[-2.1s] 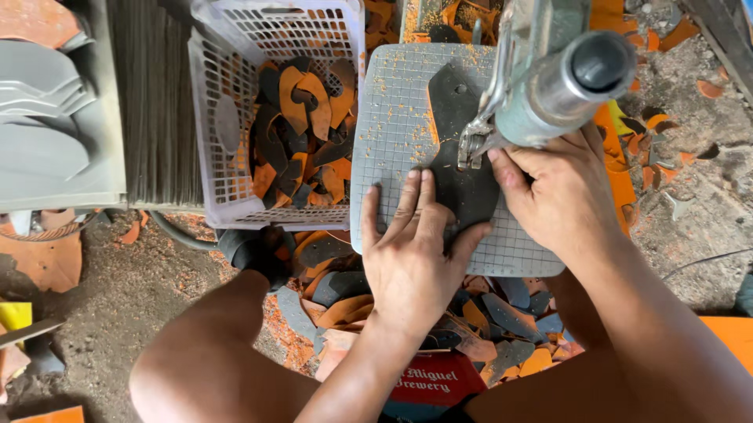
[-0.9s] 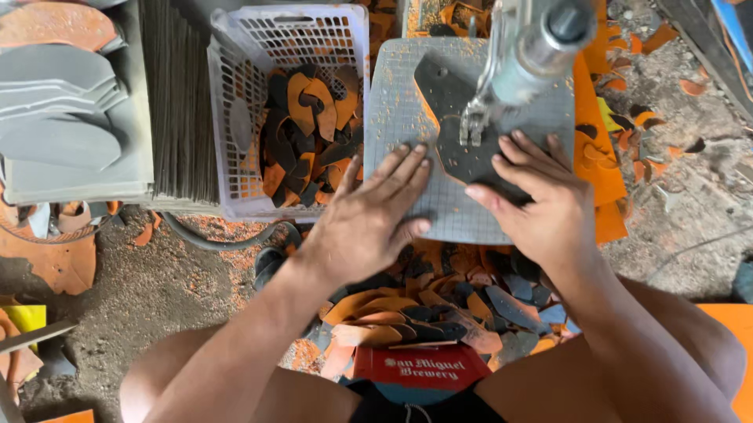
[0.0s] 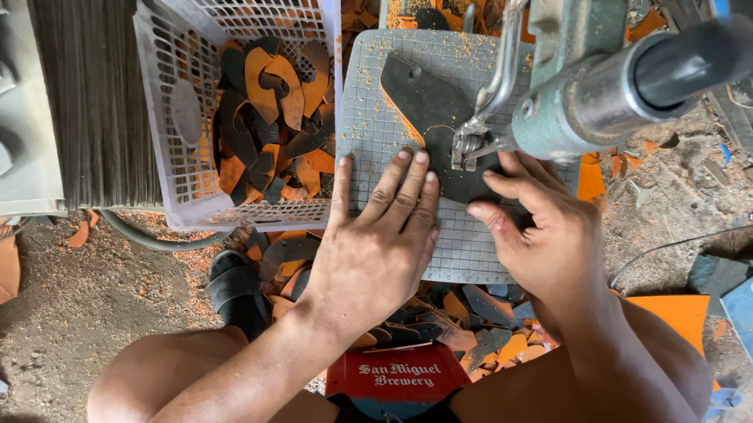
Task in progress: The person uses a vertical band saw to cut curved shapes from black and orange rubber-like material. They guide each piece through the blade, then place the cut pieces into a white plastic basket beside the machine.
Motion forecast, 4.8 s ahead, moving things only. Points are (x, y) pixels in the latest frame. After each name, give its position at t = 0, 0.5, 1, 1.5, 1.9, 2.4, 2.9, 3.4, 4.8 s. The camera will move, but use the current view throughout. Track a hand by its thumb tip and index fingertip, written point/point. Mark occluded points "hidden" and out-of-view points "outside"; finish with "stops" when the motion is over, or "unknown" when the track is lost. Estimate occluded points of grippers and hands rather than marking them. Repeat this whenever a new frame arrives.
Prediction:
black rubber piece with a hole: (456, 132) (453, 130) (449, 119) (446, 103) (442, 98) (432, 91) (413, 67) (185, 126) hidden
left hand: (433, 230)/(428, 178) (430, 226)/(428, 174) (430, 222)/(428, 169) (431, 211)/(430, 159) (433, 205)/(431, 155) (430, 203)/(428, 150) (378, 118)/(350, 26) (160, 163)/(104, 127) (400, 269)/(401, 225)
right hand: (473, 206)/(491, 175) (480, 192)/(490, 164) (487, 180)/(493, 157) (482, 168)/(498, 115) (485, 153)/(509, 106) (504, 136)/(510, 104) (535, 97)/(542, 47) (411, 251)/(419, 237) (496, 273)/(497, 228)

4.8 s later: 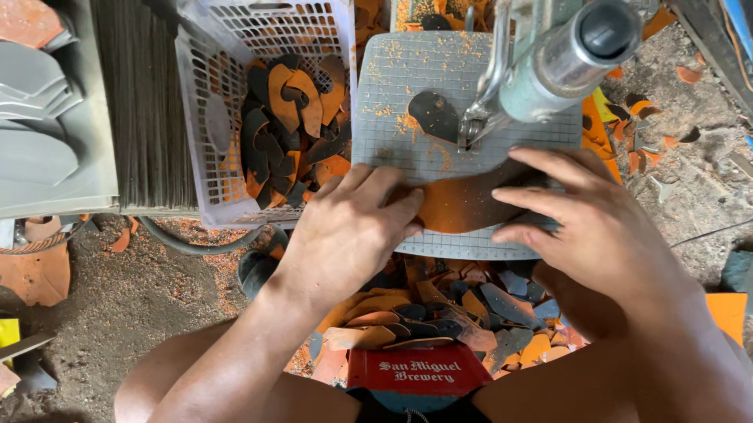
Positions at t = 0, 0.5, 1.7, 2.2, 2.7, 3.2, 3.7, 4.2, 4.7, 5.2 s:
orange and brown curved rubber piece: (471, 202) (488, 176) (486, 163) (482, 155) (479, 151) (479, 150) (480, 151) (479, 150) (478, 145) (474, 136)
left hand: (416, 235)/(416, 196) (449, 216)/(440, 181) (438, 189)/(439, 153) (430, 171)/(426, 135) (428, 150)/(415, 118) (429, 126)/(408, 91) (449, 193)/(434, 145) (457, 183)/(436, 126) (454, 165)/(437, 110) (448, 147)/(442, 95)
right hand: (506, 243)/(504, 201) (530, 193)/(528, 154) (509, 191)/(522, 148) (501, 191)/(524, 154) (494, 192)/(521, 163) (475, 188)/(511, 168) (546, 205)/(529, 183) (507, 215)/(512, 184) (485, 216)/(496, 185) (464, 210)/(482, 178)

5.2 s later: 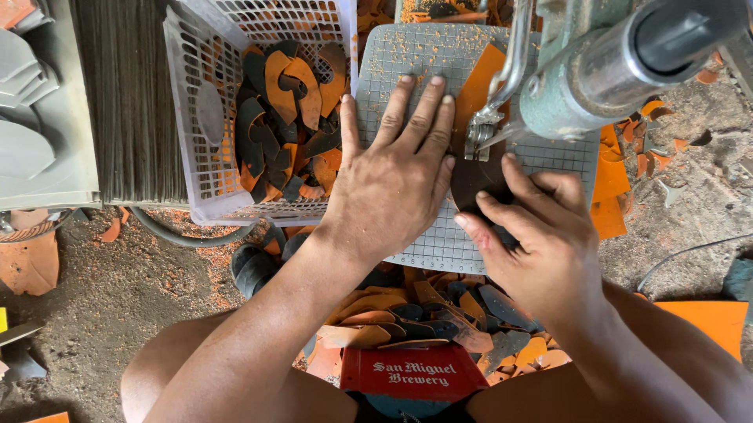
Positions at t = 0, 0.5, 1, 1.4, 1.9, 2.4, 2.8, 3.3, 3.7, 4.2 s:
orange and brown curved rubber piece: (475, 147) (477, 142) (475, 142) (472, 133) (474, 126) (474, 119) (473, 115) (472, 109) (472, 105) (482, 96)
left hand: (447, 158)/(442, 101) (446, 142)/(453, 87) (496, 236)/(437, 173) (477, 208)/(433, 168) (470, 201)/(433, 150) (465, 194)/(433, 142) (462, 185)/(433, 127) (457, 179)/(435, 115) (453, 170)/(436, 104) (454, 159)/(463, 91)
right hand: (462, 225)/(482, 192) (444, 211)/(466, 184) (513, 205)/(516, 154) (499, 200)/(506, 154) (491, 194)/(506, 150) (499, 183)/(504, 147) (505, 177)/(504, 145) (501, 170)/(504, 141) (500, 163)/(504, 135) (500, 158)/(506, 135)

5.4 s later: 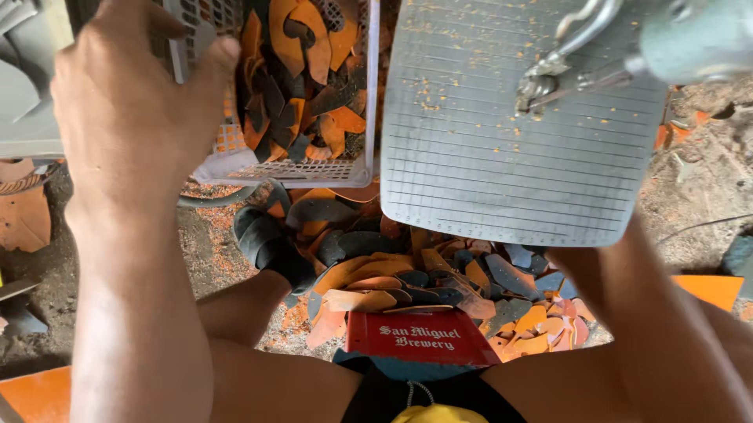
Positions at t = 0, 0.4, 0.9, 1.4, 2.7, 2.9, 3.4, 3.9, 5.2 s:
black angular rubber piece: hidden hidden hidden hidden (538, 216) (506, 192) (498, 145) (496, 137) (511, 131)
left hand: (218, 57)/(172, 38) (260, 103)/(223, 97) (335, 103)/(292, 94) (383, 171)/(350, 146) (464, 268)/(486, 188) (446, 222)/(453, 167) (459, 165)/(453, 110) (463, 154)/(456, 99) (501, 168)/(471, 124)
right hand: (538, 191)/(549, 177) (405, 259)/(408, 239) (466, 254)/(443, 237) (454, 271)/(456, 250) (549, 266)/(593, 200) (554, 255)/(564, 203) (545, 200)/(542, 180) (553, 181)/(546, 169) (586, 101)/(622, 62)

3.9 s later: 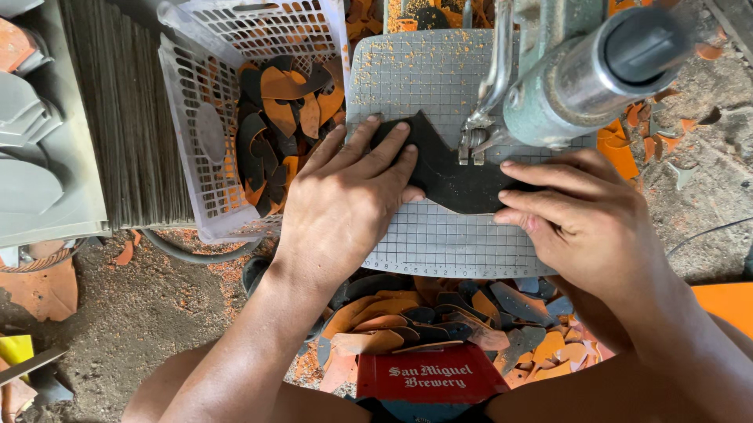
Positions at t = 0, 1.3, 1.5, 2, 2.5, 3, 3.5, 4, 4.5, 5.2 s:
black angular rubber piece: (453, 180) (465, 174) (468, 172) (474, 166) (458, 177) (459, 175) (466, 163) (460, 149) (461, 142) (456, 132)
left hand: (421, 199)/(409, 152) (460, 208)/(427, 171) (468, 206)/(432, 167) (478, 198)/(439, 164) (419, 235)/(418, 184) (448, 244)/(428, 195) (476, 237)/(444, 193) (497, 223)/(458, 184) (501, 235)/(461, 169) (436, 202)/(434, 152)
right hand: (515, 213)/(506, 203) (529, 140)/(551, 105) (526, 125)/(549, 98) (574, 84)/(584, 71) (496, 201)/(512, 175) (487, 196)/(504, 168) (493, 177)/(504, 150) (499, 165)/(501, 141) (487, 198)/(498, 179) (484, 213)/(503, 184)

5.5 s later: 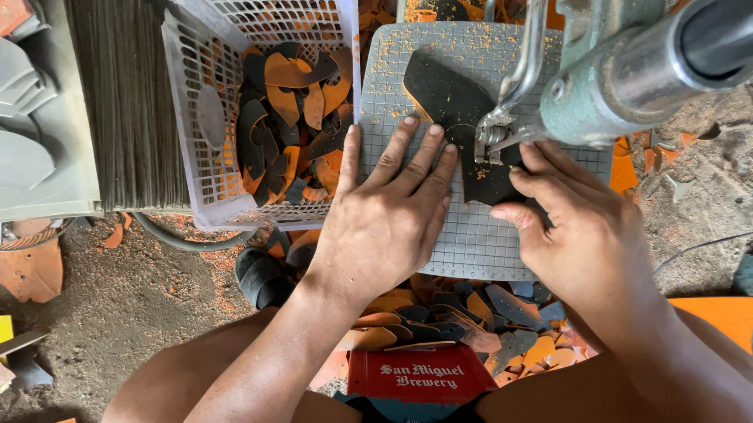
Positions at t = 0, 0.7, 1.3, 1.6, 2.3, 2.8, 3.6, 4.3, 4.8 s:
black angular rubber piece: (468, 127) (467, 120) (467, 111) (465, 107) (458, 95) (453, 68) hidden hidden hidden
orange and brown angular rubber piece: hidden hidden hidden hidden hidden hidden hidden (369, 393) (467, 217)
left hand: (444, 201)/(448, 150) (441, 189)/(446, 146) (433, 187)/(443, 141) (433, 186)/(443, 142) (431, 184)/(443, 143) (431, 181)/(448, 135) (223, 163)/(189, 139) (301, 185)/(277, 165) (411, 255)/(414, 206)
right hand: (503, 205)/(518, 179) (511, 187)/(523, 157) (510, 169)/(521, 142) (516, 167)/(523, 134) (510, 151)/(530, 116) (545, 125)/(530, 106) (434, 221)/(438, 193) (393, 385)/(353, 367) (548, 237)/(523, 225)

